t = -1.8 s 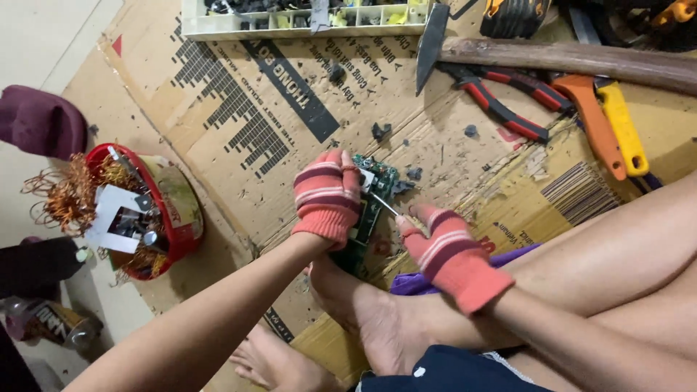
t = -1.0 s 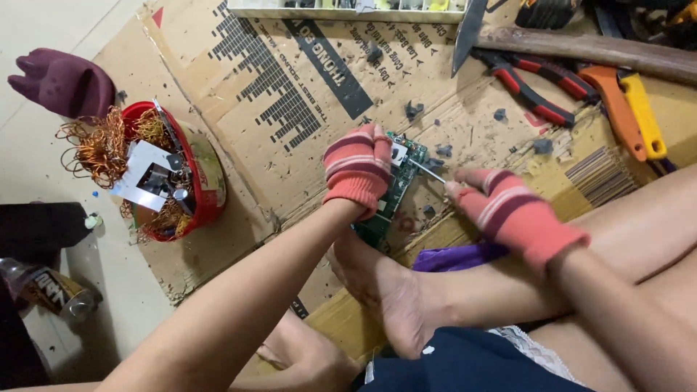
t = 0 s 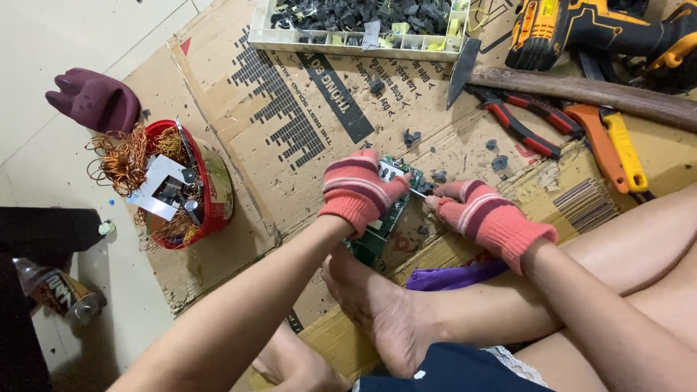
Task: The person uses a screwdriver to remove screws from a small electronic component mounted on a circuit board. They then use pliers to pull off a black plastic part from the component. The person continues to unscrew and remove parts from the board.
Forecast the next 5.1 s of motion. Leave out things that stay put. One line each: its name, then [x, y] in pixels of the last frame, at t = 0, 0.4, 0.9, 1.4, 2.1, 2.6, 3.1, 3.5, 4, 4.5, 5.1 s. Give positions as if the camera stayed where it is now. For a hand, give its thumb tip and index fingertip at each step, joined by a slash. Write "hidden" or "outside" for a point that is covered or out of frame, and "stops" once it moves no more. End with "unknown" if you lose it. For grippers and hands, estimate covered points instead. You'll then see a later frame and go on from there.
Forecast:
green circuit board: [381, 211] [353, 233] [347, 227] [342, 231] [334, 235] [335, 236] [338, 232] [334, 235] [340, 233] stops
screwdriver with wrapped handle: [441, 206] [459, 225] [445, 231] [436, 240] [432, 233] [404, 258] [431, 240] [429, 237] [396, 247] [384, 251] [405, 249]
left hand: [409, 181]/[378, 176] [384, 228]/[371, 198] [366, 177]/[366, 186] [369, 179]/[363, 198] [367, 186]/[360, 200] [366, 183]/[358, 194] [373, 183]/[363, 194] [371, 183]/[363, 196] [372, 180]/[364, 194] stops
right hand: [431, 206]/[428, 198] [460, 228]/[458, 228] [443, 228]/[456, 241] [432, 237]/[429, 244] [429, 239]/[420, 233] [398, 259]/[404, 249] [425, 244]/[427, 233] [420, 239]/[418, 233] [390, 245]/[395, 248] [401, 242]/[386, 266] [406, 233]/[406, 252]

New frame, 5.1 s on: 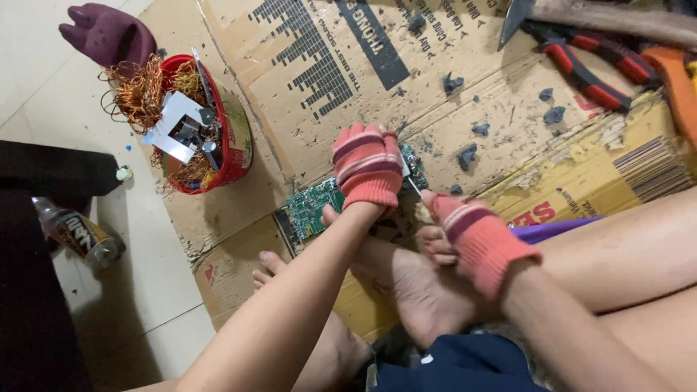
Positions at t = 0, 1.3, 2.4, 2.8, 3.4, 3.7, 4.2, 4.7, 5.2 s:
screwdriver with wrapped handle: [426, 207] [462, 200] [434, 215] [474, 207] [466, 206] [466, 204] [467, 202] [463, 138] [473, 190]
left hand: [394, 127]/[385, 143] [389, 136]/[382, 153] [406, 133]/[393, 144] [410, 132]/[399, 144] [411, 132]/[400, 144] [411, 132]/[400, 146] [413, 134]/[403, 147] [415, 134]/[403, 149] [414, 136]/[404, 153]
right hand: [427, 191]/[427, 210] [452, 192]/[449, 209] [430, 205]/[419, 215] [465, 218]/[473, 199] [460, 213]/[461, 191] [456, 212]/[461, 195] [460, 206]/[465, 191] [449, 147]/[451, 132] [470, 186]/[465, 188]

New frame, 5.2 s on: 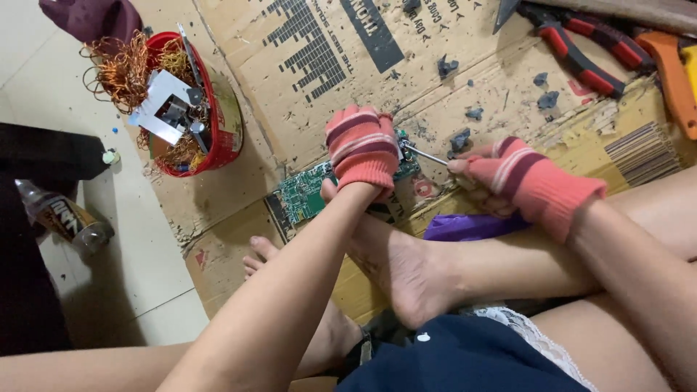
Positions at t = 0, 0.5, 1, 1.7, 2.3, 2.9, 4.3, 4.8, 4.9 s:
green circuit board: [348, 180] [347, 174] [350, 172] [344, 161] [348, 162] [345, 162] [325, 129] [320, 140] [318, 140]
screwdriver with wrapped handle: [461, 169] [444, 178] [442, 176] [420, 163] [373, 172] [434, 139] [443, 123] [427, 123] [423, 122]
left hand: [404, 117]/[393, 135] [403, 111]/[393, 133] [404, 109]/[383, 124] [403, 149]/[365, 115] [378, 107]/[363, 110] [371, 112]/[361, 109] [341, 77]/[340, 84] [345, 88]/[342, 106] [346, 91]/[342, 107]
right hand: [457, 163]/[453, 168] [439, 173]/[434, 170] [441, 170]/[442, 167] [409, 155]/[407, 165] [379, 150]/[371, 171] [415, 141]/[416, 145] [450, 131]/[441, 116] [422, 121]/[420, 116] [414, 123]/[415, 116]

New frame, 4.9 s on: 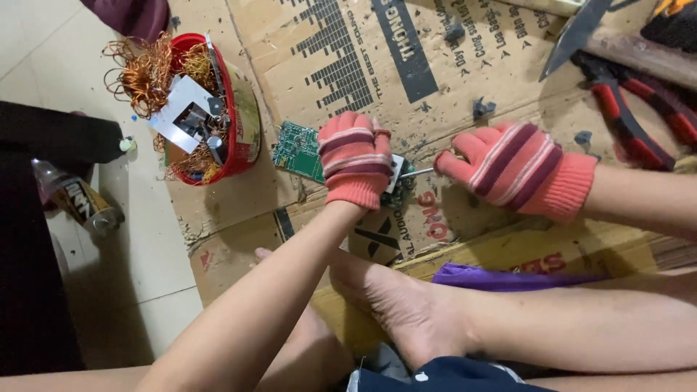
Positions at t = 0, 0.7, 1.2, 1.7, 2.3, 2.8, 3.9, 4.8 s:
green circuit board: [344, 166] [340, 172] [337, 171] [345, 162] [345, 162] [342, 159] stops
screwdriver with wrapped handle: [457, 167] [415, 131] [403, 136] [475, 168] [470, 167] [466, 167] [449, 181] [486, 160]
left hand: [381, 120]/[374, 135] [376, 136]/[366, 142] [374, 137]/[365, 144] [379, 125]/[372, 132] [378, 121]/[370, 135] [376, 124]/[369, 125] [376, 117]/[373, 122] [386, 120]/[375, 131]
right hand: [448, 165]/[450, 158] [408, 152]/[417, 128] [400, 151]/[407, 129] [476, 180]/[476, 162] [467, 186]/[467, 164] [461, 187]/[469, 166] [444, 181]/[445, 201] [486, 180]/[466, 153]

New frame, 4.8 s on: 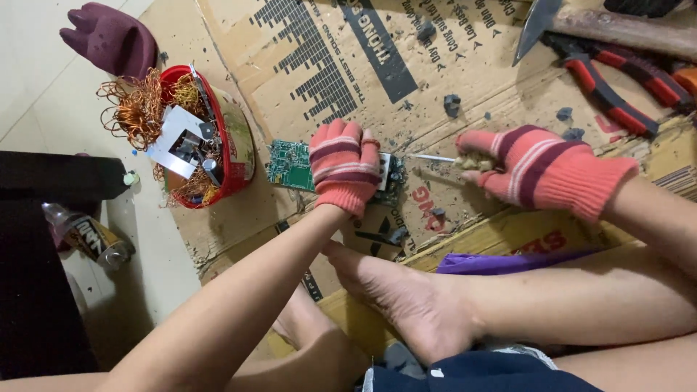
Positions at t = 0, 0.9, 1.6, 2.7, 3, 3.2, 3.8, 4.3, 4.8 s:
green circuit board: [337, 172] [330, 172] [326, 165] [322, 144] [323, 146] [315, 153] [304, 144] [299, 135] [292, 117]
screwdriver with wrapped handle: [470, 162] [469, 153] [553, 235] stops
red and black pliers: [608, 76] [608, 76] [575, 46] [479, 132] [470, 133] [464, 130] [460, 124] [453, 144] [499, 112]
left hand: [371, 135]/[363, 147] [363, 139]/[357, 139] [340, 178]/[342, 131] [363, 148]/[348, 104] [378, 151]/[360, 104] [372, 165]/[368, 110] [369, 163]/[362, 100] [373, 139]/[360, 83] [347, 114]/[345, 42]
right hand: [474, 183]/[452, 159] [468, 153]/[464, 139] [518, 124]/[569, 83] [308, 235]/[334, 215] [497, 167]/[505, 127] [507, 160]/[502, 123] [482, 168]/[492, 131] [460, 184]/[463, 175] [475, 160]/[464, 136]

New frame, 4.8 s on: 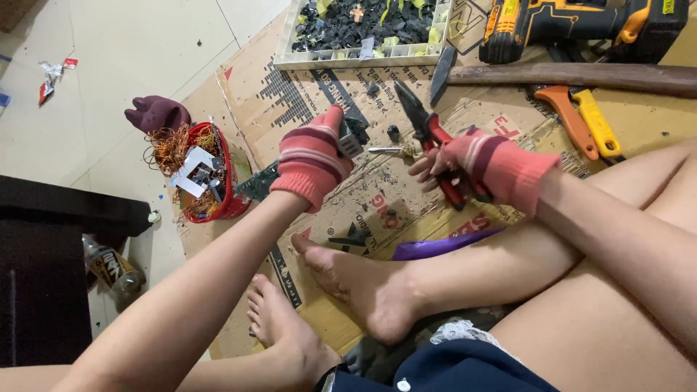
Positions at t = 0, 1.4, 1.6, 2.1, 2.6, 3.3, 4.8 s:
green circuit board: [302, 161] [297, 151] [288, 142] [281, 145] [291, 147] [320, 190] [339, 209]
red and black pliers: [437, 139] [411, 191] [399, 206] [400, 186] [415, 194] [423, 143] [508, 96]
left hand: [342, 159]/[339, 112] [344, 154]/[348, 139] [328, 162]/[330, 151] [322, 151]/[336, 119] [331, 155]/[351, 133] [338, 204]/[352, 166] [302, 169]/[287, 144]
right hand: [428, 174]/[424, 165] [419, 216]/[413, 201] [417, 234]/[408, 223] [419, 216]/[411, 206] [428, 228]/[419, 200] [437, 177]/[428, 148] [522, 122]/[509, 113]

